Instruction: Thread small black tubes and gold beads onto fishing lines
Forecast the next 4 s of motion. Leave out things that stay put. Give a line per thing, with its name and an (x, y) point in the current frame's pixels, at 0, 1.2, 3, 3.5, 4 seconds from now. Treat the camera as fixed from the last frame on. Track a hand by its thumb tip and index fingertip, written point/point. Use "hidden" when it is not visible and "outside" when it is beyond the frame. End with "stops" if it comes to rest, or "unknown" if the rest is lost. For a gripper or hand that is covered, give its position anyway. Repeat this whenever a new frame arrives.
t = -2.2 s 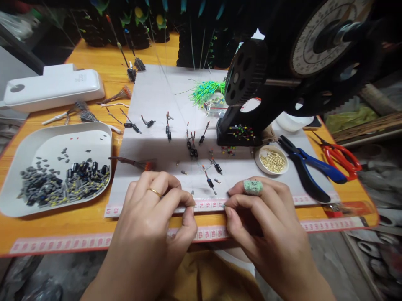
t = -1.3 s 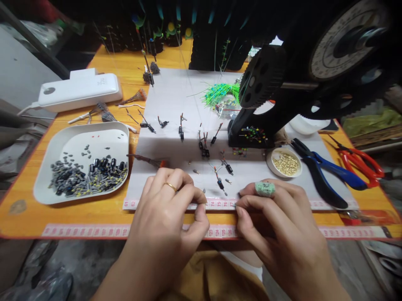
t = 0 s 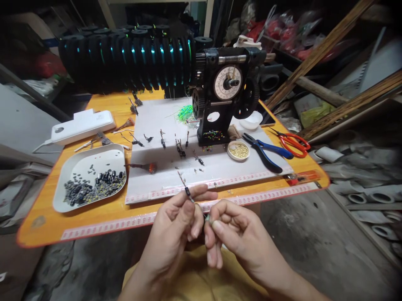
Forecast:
fishing line with black tube: (188, 192) (181, 192) (171, 205) (176, 204) (173, 190)
left hand: (199, 198)/(210, 192) (206, 194)/(204, 198) (178, 212)/(195, 218) (181, 235)/(198, 240) unknown
right hand: (211, 223)/(212, 229) (298, 140)/(297, 134) unknown

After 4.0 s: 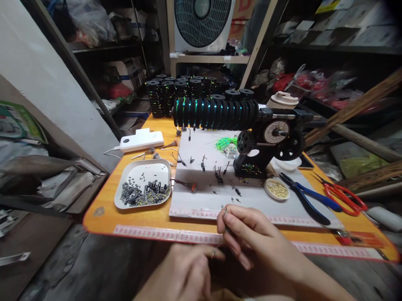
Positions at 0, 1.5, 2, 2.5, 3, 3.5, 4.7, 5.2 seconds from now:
fishing line with black tube: (224, 213) (198, 211) (203, 205) (208, 198) (205, 202) (200, 204) hidden hidden
right hand: (220, 213)/(220, 235) (187, 291)/outside unknown

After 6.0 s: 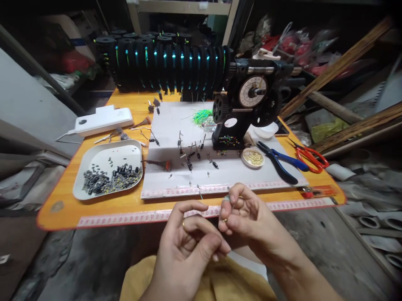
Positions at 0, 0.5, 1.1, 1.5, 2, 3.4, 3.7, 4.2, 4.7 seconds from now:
fishing line with black tube: (190, 166) (191, 166) (187, 165) (173, 170) (167, 172) (182, 181) (183, 181) (187, 179) (196, 181)
small gold bead: (225, 220) (209, 225) (208, 237) (207, 244) hidden (201, 228) hidden hidden hidden
left hand: (224, 227)/(204, 210) (214, 233)/(198, 215) (205, 238)/(189, 220) (207, 255)/(195, 239) (205, 239)/(210, 239) (197, 231)/(189, 225) (192, 235)/(216, 235) (185, 218)/(188, 231) (207, 215)/(217, 195)
right hand: (227, 221)/(235, 205) (212, 223)/(226, 216) (215, 244)/(221, 238) (212, 242)/(206, 237) (219, 237)/(214, 248) (201, 231)/(213, 216) (201, 220)/(209, 217) (219, 218)/(216, 220) (232, 221)/(230, 220)

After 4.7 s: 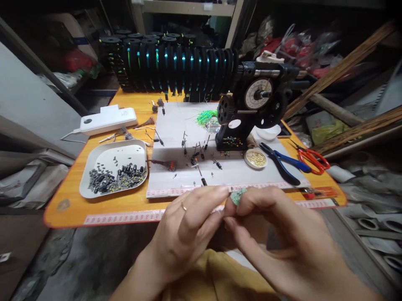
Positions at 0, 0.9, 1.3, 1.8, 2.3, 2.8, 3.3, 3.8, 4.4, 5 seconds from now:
fishing line with black tube: (203, 181) (179, 186) (178, 184) (180, 182) (174, 183) (175, 180) (180, 181) (183, 182) (178, 181) (177, 179)
left hand: (213, 215)/(227, 195) (192, 208)/(197, 217) (190, 205)/(195, 212) (192, 198)/(200, 199) (186, 201)/(193, 203) (188, 196)/(195, 204) (194, 199)/(201, 200) (197, 201)/(202, 200) (187, 196)/(189, 203) (190, 199)/(195, 201)
right hand: (238, 220)/(238, 219) (226, 221)/(210, 220) (223, 204)/(225, 221) (217, 205)/(209, 210) (224, 203)/(236, 205) (218, 202)/(218, 208) (210, 208)/(218, 213) (215, 204)/(224, 197) (200, 198)/(195, 202) (199, 199)/(198, 202)

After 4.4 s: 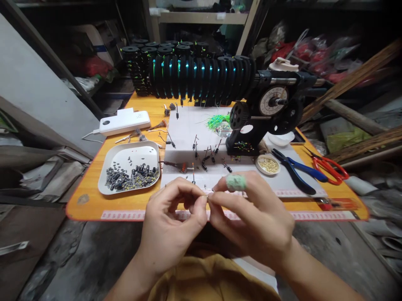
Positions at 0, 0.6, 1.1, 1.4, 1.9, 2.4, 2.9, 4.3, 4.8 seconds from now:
fishing line with black tube: (193, 182) (192, 181) (200, 183) (195, 180) (191, 184) (194, 182) (195, 181) (204, 175) (209, 180)
small gold bead: hidden hidden (203, 193) (205, 194) (211, 199) (211, 200) hidden hidden (226, 207)
left hand: (202, 198)/(204, 204) (204, 201)/(211, 203) (205, 197)/(202, 196) (203, 196)/(204, 197) (200, 207)/(203, 201) (200, 208)/(210, 207) (207, 207)/(212, 211) (208, 200)/(211, 194) (222, 204)/(231, 199)
right hand: (215, 201)/(210, 203) (214, 201)/(213, 204) (211, 194)/(205, 196) (213, 198)/(206, 193) (219, 201)/(217, 204) (218, 204)/(216, 211) (210, 205)/(211, 217) (227, 202)/(231, 205) (230, 208)/(234, 212)

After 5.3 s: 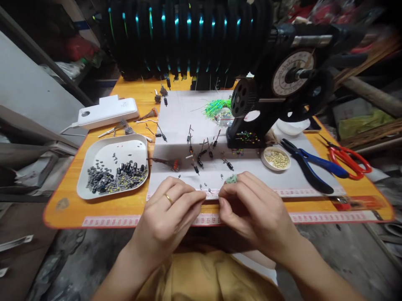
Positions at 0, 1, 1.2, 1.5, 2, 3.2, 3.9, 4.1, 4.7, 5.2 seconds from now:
fishing line with black tube: (196, 169) (210, 173) (214, 172) (216, 175) (221, 176) (224, 171) (225, 171) (224, 172) (224, 170) (215, 166)
left hand: (197, 199)/(209, 198) (201, 193)/(206, 197) (200, 191)/(206, 196) (201, 191)/(207, 197) (201, 192)/(207, 198) (202, 190)/(206, 196) (202, 192)/(206, 197) stops
right hand: (228, 195)/(223, 203) (231, 193)/(232, 200) (233, 192)/(234, 200) (237, 192)/(237, 199) (243, 190)/(241, 198) (245, 191)/(243, 197) stops

